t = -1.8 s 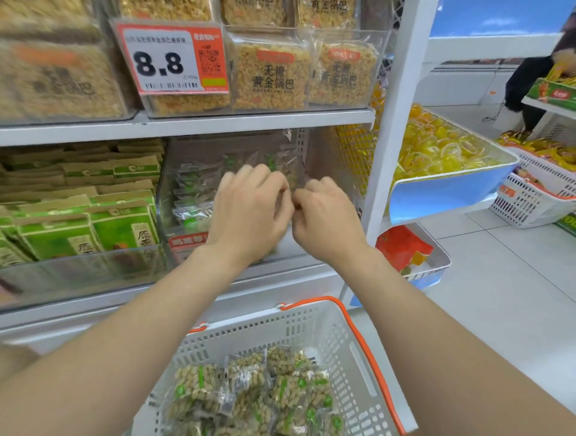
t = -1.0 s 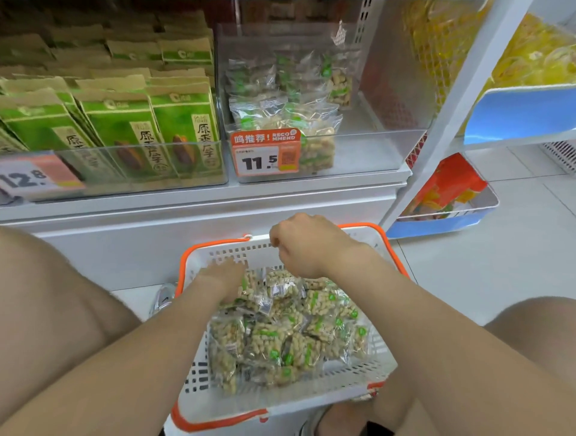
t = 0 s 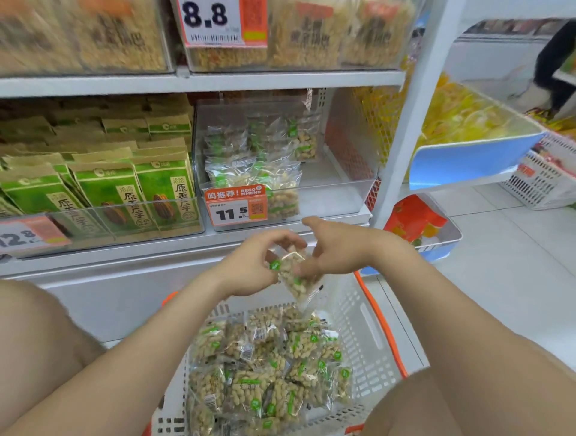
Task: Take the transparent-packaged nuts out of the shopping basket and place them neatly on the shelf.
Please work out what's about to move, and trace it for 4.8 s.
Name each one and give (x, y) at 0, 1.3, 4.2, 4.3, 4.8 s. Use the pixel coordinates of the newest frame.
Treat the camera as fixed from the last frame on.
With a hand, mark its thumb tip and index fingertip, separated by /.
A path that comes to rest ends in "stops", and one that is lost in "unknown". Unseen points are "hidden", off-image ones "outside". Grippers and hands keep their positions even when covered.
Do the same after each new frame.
clear packet of nuts: (298, 272) (306, 144) (285, 146) (285, 146) hidden
clear packet of nuts: hidden hidden (231, 279) (240, 262) (268, 180)
left hand: (278, 275)/(306, 246) (277, 161)/(271, 157) (201, 264)/(227, 237) (205, 269)/(224, 234) (285, 175)/(243, 185)
right hand: (291, 273)/(302, 221) (323, 152)/(337, 133) (224, 286)/(230, 269) (228, 265)/(230, 252) (271, 157)/(274, 162)

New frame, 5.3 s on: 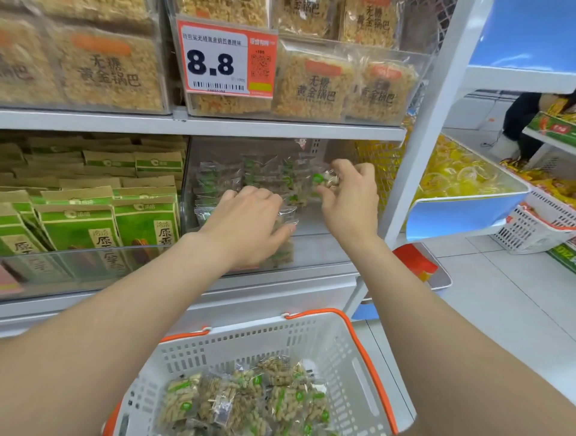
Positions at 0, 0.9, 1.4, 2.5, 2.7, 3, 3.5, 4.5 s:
clear packet of nuts: (324, 180) (307, 191) (305, 195) (302, 198) (302, 198) (302, 198) (302, 198) hidden
clear packet of nuts: (180, 398) (180, 398) (180, 398) (180, 398) (173, 398) (184, 399) (205, 324) (323, 180)
left hand: (293, 223)/(274, 209) (289, 228)/(270, 214) (273, 237)/(272, 215) (206, 332)/(209, 325) (207, 329)/(212, 321) (196, 320)/(208, 321) (226, 342)/(217, 307) (283, 203)/(273, 223)
right hand: (322, 186)/(331, 167) (303, 216)/(294, 214) (320, 208)/(299, 219) (194, 418)/(194, 423) (180, 416)/(177, 420) (200, 382)/(196, 396) (218, 301)/(205, 296) (324, 172)/(337, 173)

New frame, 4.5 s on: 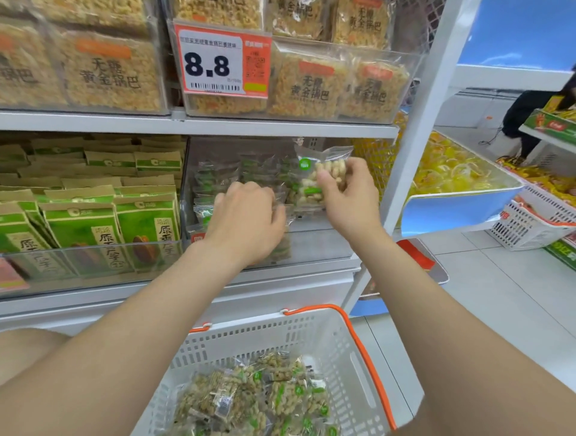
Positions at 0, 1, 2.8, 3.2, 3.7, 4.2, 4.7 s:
clear packet of nuts: (319, 178) (304, 201) (306, 206) (306, 206) (306, 206) (306, 206) hidden
clear packet of nuts: hidden hidden outside (282, 386) (292, 312) (306, 270) (315, 200)
left hand: (279, 200)/(270, 219) (282, 234)/(270, 209) outside (275, 369)/(280, 371) (268, 258)/(280, 274) (284, 227)/(294, 229) (287, 225)/(280, 174)
right hand: (319, 169)/(332, 170) (318, 204)/(330, 194) (260, 363)/(262, 373) (282, 347)/(283, 344) (280, 314)/(277, 302) (298, 250)/(302, 251) (313, 194)/(322, 176)

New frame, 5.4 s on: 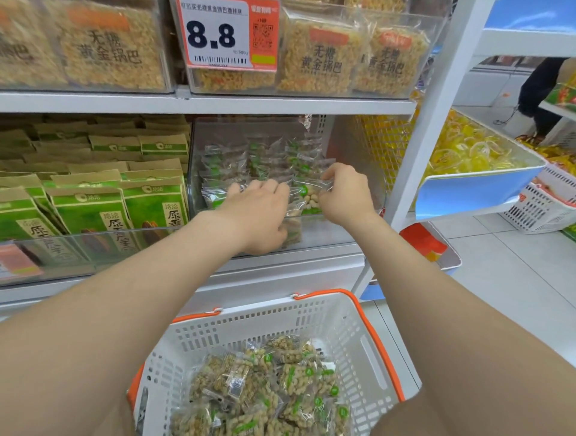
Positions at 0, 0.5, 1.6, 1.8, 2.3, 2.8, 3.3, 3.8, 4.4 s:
clear packet of nuts: (245, 425) (245, 425) hidden hidden hidden outside (316, 343) (307, 247) (323, 190)
left hand: (287, 224)/(280, 200) (283, 215)/(288, 191) outside outside outside outside (293, 306)/(293, 314) (285, 203)/(283, 215) (269, 223)/(278, 202)
right hand: (326, 194)/(324, 178) (320, 195)/(328, 174) (273, 330)/(257, 325) (277, 328)/(261, 322) (284, 326)/(270, 320) (288, 325)/(275, 321) (309, 298)/(315, 298) (299, 217)/(303, 210) (329, 178)/(322, 170)

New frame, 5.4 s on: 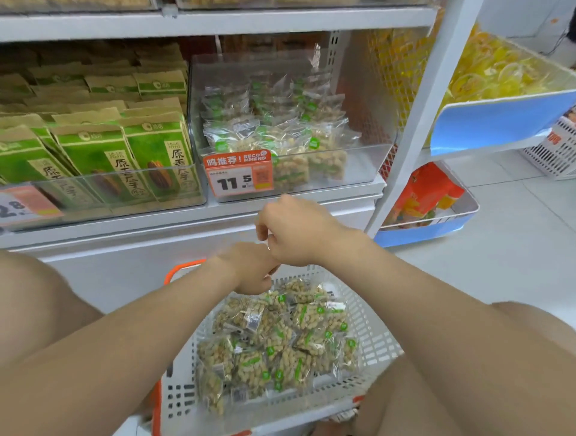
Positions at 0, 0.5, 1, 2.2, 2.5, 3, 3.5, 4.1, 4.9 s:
clear packet of nuts: hidden hidden (265, 335) (329, 112) (336, 112) (325, 130) (322, 142) (318, 151) (323, 153)
left hand: (267, 274)/(263, 274) (212, 366)/(217, 365) (262, 315)/(258, 319) (293, 134)/(289, 132) (307, 149)/(284, 151) (308, 139)/(292, 156) (304, 139)/(293, 154) (302, 133)/(296, 146) (316, 149)/(290, 109)
right hand: (277, 237)/(264, 237) (266, 272)/(256, 270) (276, 257)/(261, 256) (340, 100)/(336, 84) (344, 98)/(340, 81) (325, 123)/(323, 118) (328, 133)/(342, 133) (323, 140)/(334, 135) (321, 86)/(337, 101)

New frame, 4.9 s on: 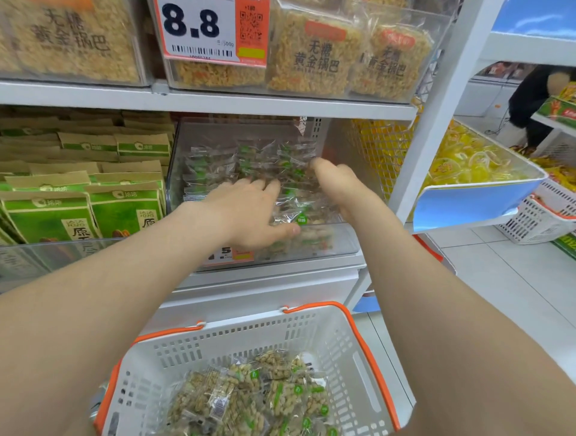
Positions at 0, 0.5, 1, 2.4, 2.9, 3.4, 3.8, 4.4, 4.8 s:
clear packet of nuts: (277, 365) (277, 365) (277, 365) (277, 365) (262, 367) (242, 371) (234, 318) (295, 234) (308, 229)
left hand: (302, 224)/(276, 178) (298, 226)/(273, 176) (293, 227)/(257, 187) (239, 317)/(234, 326) unknown
right hand: (309, 161)/(323, 172) (312, 169)/(313, 179) (323, 177)/(327, 195) (301, 373)/(290, 361) unknown

